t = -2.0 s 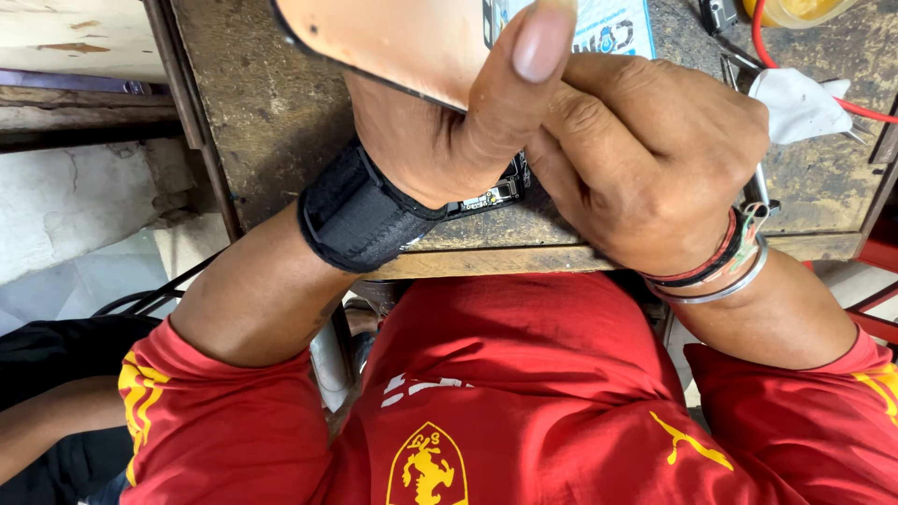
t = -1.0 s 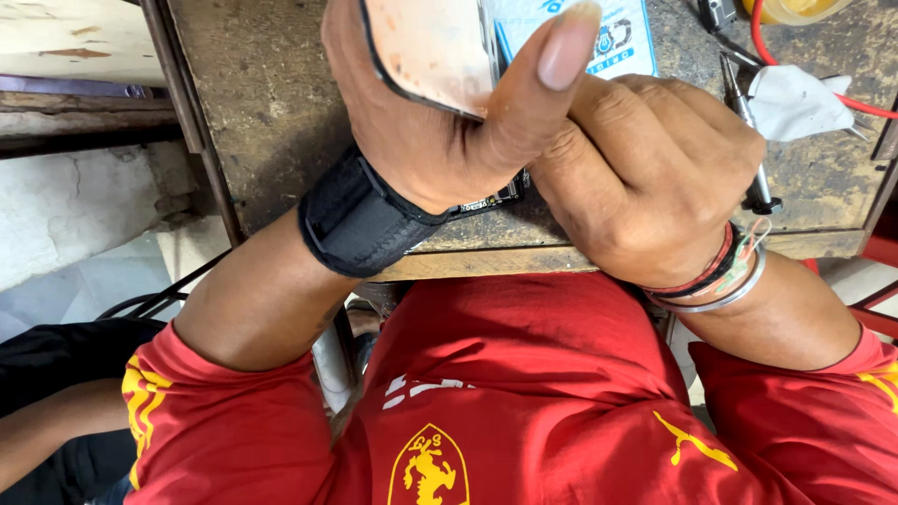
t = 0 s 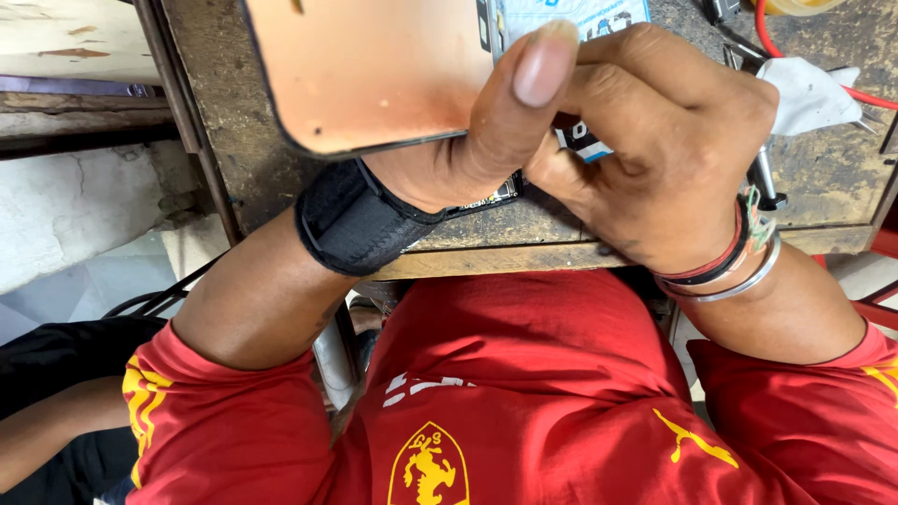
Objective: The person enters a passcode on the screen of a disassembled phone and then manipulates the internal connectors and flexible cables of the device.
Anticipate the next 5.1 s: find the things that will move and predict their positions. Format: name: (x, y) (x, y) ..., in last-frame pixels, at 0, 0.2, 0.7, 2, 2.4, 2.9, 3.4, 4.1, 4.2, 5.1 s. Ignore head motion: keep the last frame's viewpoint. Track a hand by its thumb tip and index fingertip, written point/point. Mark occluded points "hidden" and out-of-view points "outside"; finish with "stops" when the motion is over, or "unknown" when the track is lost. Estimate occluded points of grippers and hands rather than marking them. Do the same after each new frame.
phone display panel with copper-colored back: (379, 59) (344, 65) (316, 66) (303, 60) (294, 51) (295, 49) (300, 49) (304, 51) (303, 51) outside
left hand: (559, 88)/(560, 75) (537, 88)/(525, 90) (497, 85)/(491, 93) (446, 102)/(452, 50) (421, 80)/(466, 45) (373, 59)/(470, 34) (365, 69)/(461, 29) (358, 84)/(496, 23) (361, 88)/(506, 25) outside
right hand: (530, 119)/(555, 96) (547, 117)/(564, 90) (555, 114)/(566, 96) (551, 98)/(577, 97) (553, 94)/(576, 86) (562, 94)/(579, 86) (568, 82)/(584, 79) (577, 75)/(588, 85) (575, 75)/(587, 85) (575, 99)/(522, 71)

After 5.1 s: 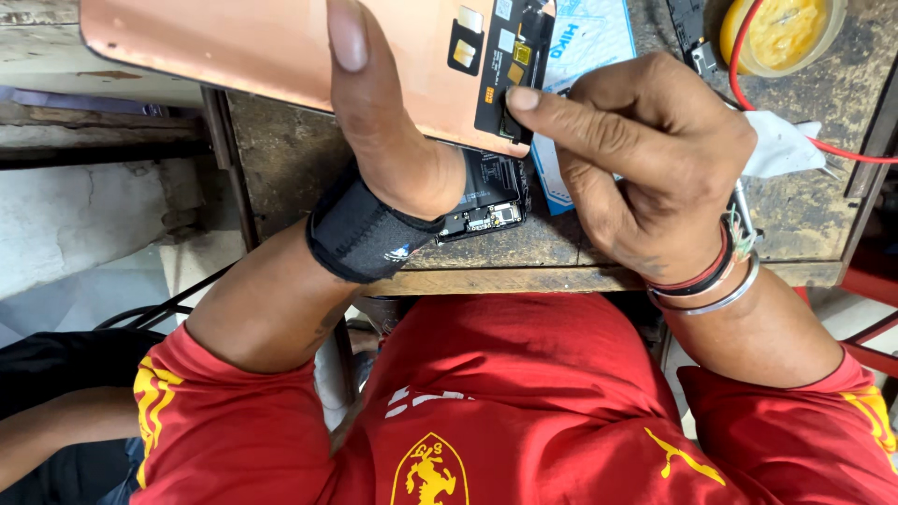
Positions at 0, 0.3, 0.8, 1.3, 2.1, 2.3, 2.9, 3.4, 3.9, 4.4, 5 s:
phone display panel with copper-colored back: (344, 35) (352, 30) (363, 28) (389, 28) (435, 35) (438, 37) (437, 55) (432, 57) (433, 55) (433, 53) (383, 62)
left hand: (332, 30)/(454, 17) (325, 26)/(485, 28) (310, 17)/(488, 3) (337, 29)/(517, 13) (370, 17)/(536, 1) (380, 10)/(537, 8) (345, 22)/(571, 52) (344, 30)/(535, 21) (339, 43)/(525, 34) (339, 50)/(530, 38) (379, 108)/(518, 3)
right hand: (583, 134)/(540, 108) (561, 145)/(522, 118) (532, 164)/(523, 141) (526, 201)/(509, 177) (615, 83)/(630, 74) (618, 75)/(617, 84) (645, 88)/(622, 117) (645, 97)/(618, 131) (661, 95)/(623, 136) (663, 96)/(623, 141) (624, 95)/(613, 93)

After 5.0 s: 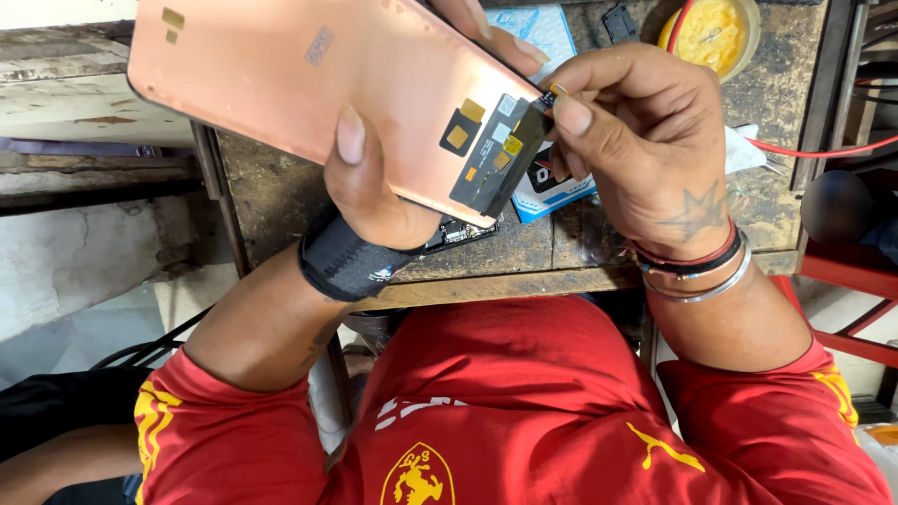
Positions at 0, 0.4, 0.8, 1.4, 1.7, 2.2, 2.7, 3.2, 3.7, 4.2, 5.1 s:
phone display panel with copper-colored back: (344, 95) (350, 100) (355, 107) (356, 115) (354, 112) (366, 114) (382, 64) (505, 136) (598, 164) (566, 201) (554, 178)
left hand: (336, 136)/(462, 37) (372, 163)/(488, 49) (388, 179)/(515, 55) (437, 189)/(463, 71) (419, 192)/(458, 59) (448, 194)/(485, 72) (473, 122)/outside (490, 287)/(369, 125) (415, 284)/(394, 227) (440, 294)/(356, 159) (436, 277)/(367, 160)
right hand: (566, 112)/(558, 110) (561, 107)/(553, 104) (567, 105)/(558, 104) (568, 105)/(560, 102) (580, 100)/(559, 97) (581, 103)/(565, 103) (528, 199)/(567, 114) (547, 212)/(563, 196) (593, 239)/(587, 211) (588, 268)/(581, 247) (588, 251)/(578, 220)

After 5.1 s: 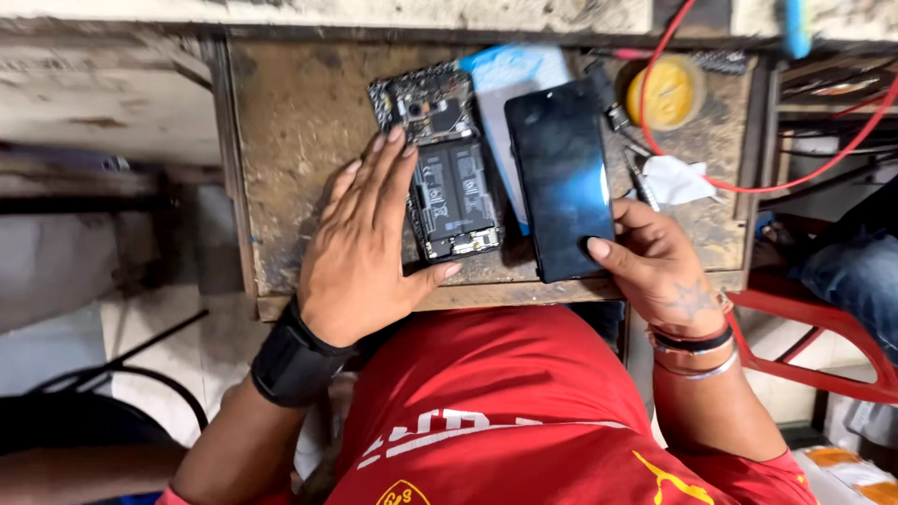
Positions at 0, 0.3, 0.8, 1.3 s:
phone display panel with copper-colored back: (563, 180) (544, 170) (553, 165) (553, 166)
left hand: (454, 266)/(399, 147) (455, 268)/(401, 141) (460, 270)/(468, 230) (455, 263)/(478, 232)
right hand: (593, 246)/(582, 219) (577, 241)/(574, 208) (564, 214)/(573, 184) (561, 209)/(573, 183)

